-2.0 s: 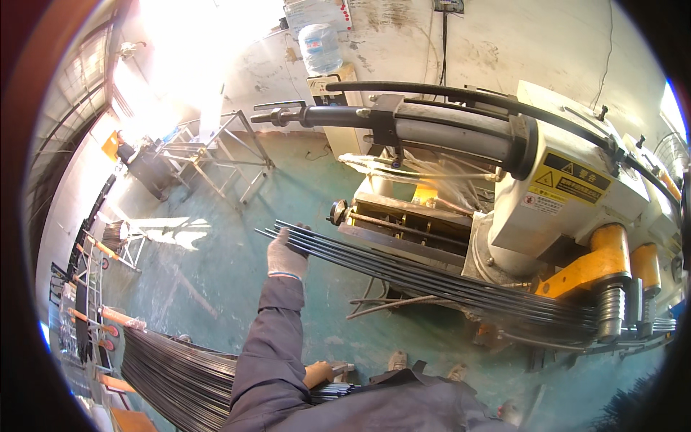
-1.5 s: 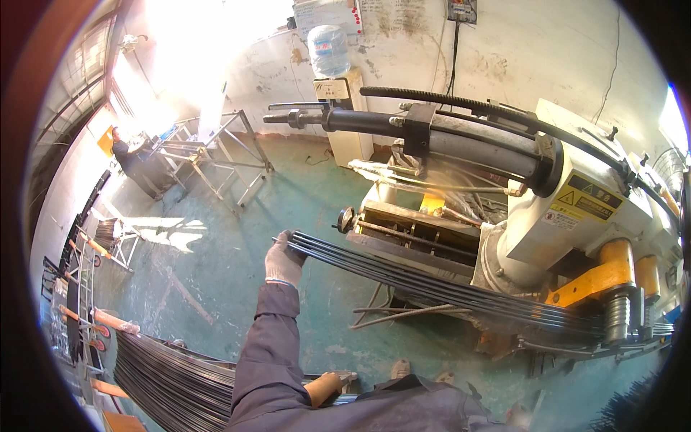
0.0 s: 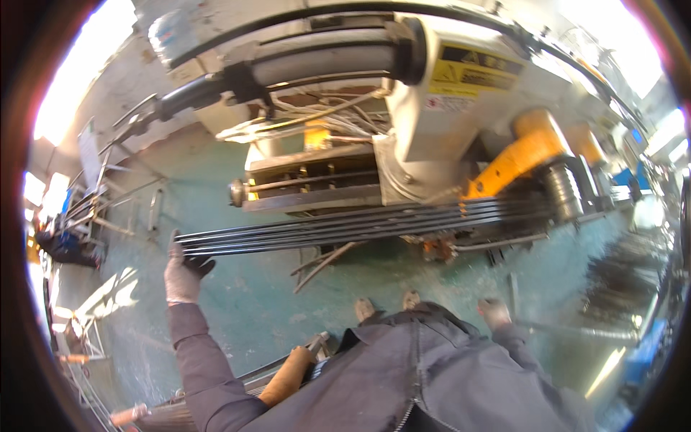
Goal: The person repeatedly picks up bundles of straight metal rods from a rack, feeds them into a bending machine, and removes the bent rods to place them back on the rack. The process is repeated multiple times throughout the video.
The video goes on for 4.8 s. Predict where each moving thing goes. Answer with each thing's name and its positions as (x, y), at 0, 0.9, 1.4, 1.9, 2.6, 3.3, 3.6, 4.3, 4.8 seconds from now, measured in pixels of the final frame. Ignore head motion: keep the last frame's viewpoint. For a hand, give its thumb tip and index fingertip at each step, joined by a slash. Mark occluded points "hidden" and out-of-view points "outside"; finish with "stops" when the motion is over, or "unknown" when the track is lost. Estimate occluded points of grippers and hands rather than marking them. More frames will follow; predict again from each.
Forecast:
bundle of dark metal rods: (416, 221) (478, 246) (477, 216) (552, 196) (576, 197) (583, 196) stops
left hand: (172, 242)/(181, 230) (376, 263)/(367, 253) (355, 274)/(359, 264) (339, 227)/(356, 210) (455, 78)/(428, 61) (641, 114)/(632, 91) (637, 114)/(634, 91) (641, 118)/(636, 91) (636, 112)/(633, 86)
right hand: (481, 303)/(483, 310) (513, 274)/(512, 275) (505, 277)/(503, 279) (563, 221)/(559, 213) (576, 191)/(569, 185) (567, 190)/(567, 180) (564, 194)/(567, 181) (565, 196)/(566, 180) (566, 187)/(565, 179)

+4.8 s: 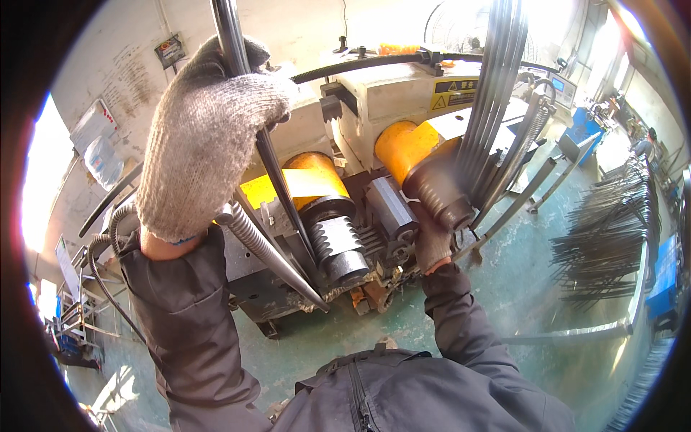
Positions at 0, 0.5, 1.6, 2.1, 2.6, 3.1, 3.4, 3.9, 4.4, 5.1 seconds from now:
bundle of dark metal rods: (369, 240) (375, 248) (378, 242) (420, 290) outside outside hidden hidden hidden hidden
left hand: (276, 102)/(271, 63) (242, 138)/(250, 103) (217, 139)/(228, 108) (229, 280)/(206, 241) unknown
right hand: (413, 215)/(412, 205) (411, 230)/(404, 215) (403, 230)/(399, 211) (423, 247)/(418, 235) (417, 330)/(408, 324) outside unknown

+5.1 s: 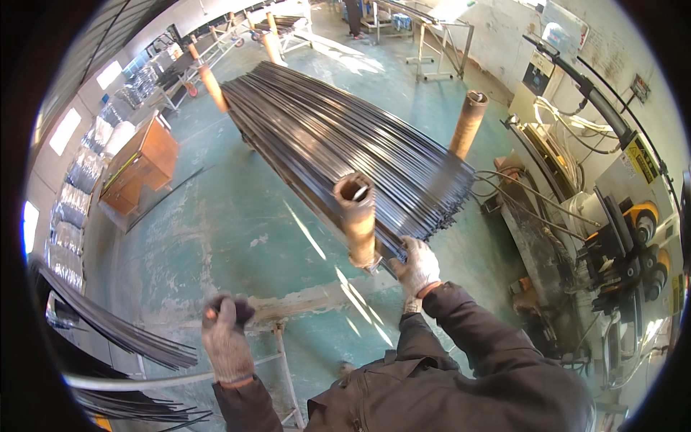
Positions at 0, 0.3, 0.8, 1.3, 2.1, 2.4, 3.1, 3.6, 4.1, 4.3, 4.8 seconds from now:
bundle of dark metal rods: hidden hidden (357, 167) (347, 170) (452, 263) (500, 271) (608, 236) (627, 238) (626, 266) stops
left hand: (228, 302)/(231, 299) (353, 171)/(351, 162) (366, 177)/(364, 175) (393, 182)/(394, 177) (404, 208)/(408, 211) (445, 198)/(448, 201) (594, 131)/(591, 133) (573, 117)/(574, 123) (593, 166)/(593, 171) (580, 140)/(583, 147) (583, 150)/(586, 158)
right hand: (390, 263)/(400, 241) (392, 239)/(413, 205) (403, 220)/(409, 216) (399, 219)/(406, 221) (527, 335)/(534, 337) (544, 326)/(543, 323) (606, 312)/(606, 309) (636, 296)/(634, 292) (629, 284)/(625, 285) stops

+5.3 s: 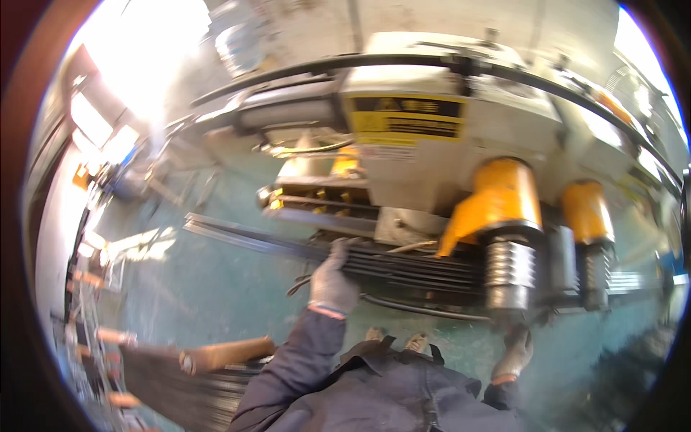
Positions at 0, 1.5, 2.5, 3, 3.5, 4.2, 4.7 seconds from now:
bundle of dark metal rods: (453, 274) (475, 288) (443, 270) (514, 271) (510, 273) (542, 291) (544, 293)
left hand: (336, 244)/(354, 243) (182, 224)/(195, 219) (330, 272)/(336, 263) (305, 257)/(309, 249) (256, 217)/(271, 211) (415, 41)/(397, 7) (621, 109)/(605, 65)
right hand: (525, 326)/(519, 324) (436, 351)/(439, 354) (477, 346)/(478, 347) (553, 299)/(548, 289) (552, 277)/(540, 269) (551, 267)/(550, 255) (547, 272)/(550, 258)

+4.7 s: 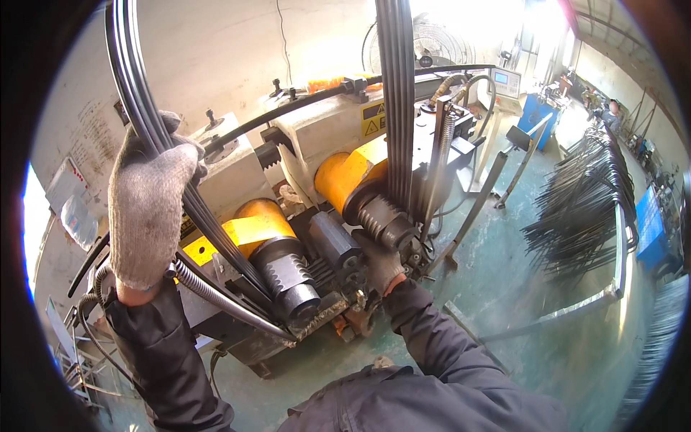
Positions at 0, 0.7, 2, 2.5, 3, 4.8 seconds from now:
left hand: (185, 148)/(180, 124) (184, 148)/(177, 126) (176, 205)/(173, 165) (177, 197)/(172, 162) (171, 204)/(174, 176) unknown

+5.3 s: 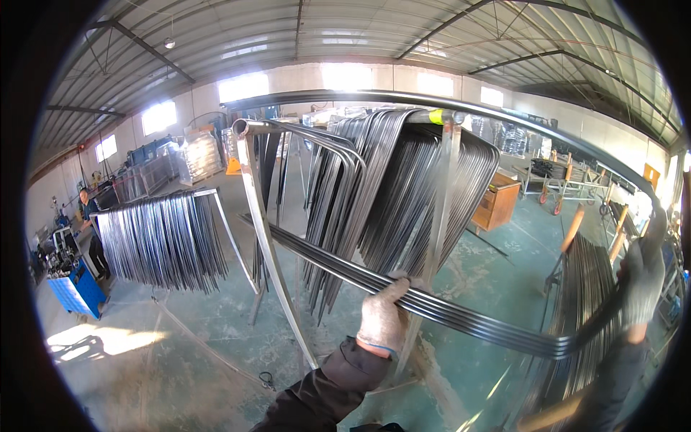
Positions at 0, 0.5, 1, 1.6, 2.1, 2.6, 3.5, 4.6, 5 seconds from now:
bundle of dark metal rods: (610, 308) (408, 149) (325, 131) hidden hidden hidden hidden hidden hidden
bundle of dark metal rods: hidden hidden hidden hidden hidden hidden (584, 384) outside hidden
left hand: (403, 283)/(404, 278) (313, 231)/(323, 226) (323, 241)/(336, 235) (453, 363)/(457, 366) (602, 387)/(604, 386) (608, 385)/(609, 383) (607, 383)/(607, 382) (591, 420)/(589, 424) unknown
right hand: (636, 243)/(633, 249) (372, 112)/(379, 104) (310, 143)/(312, 128) (479, 399)/(483, 388) outside outside outside unknown

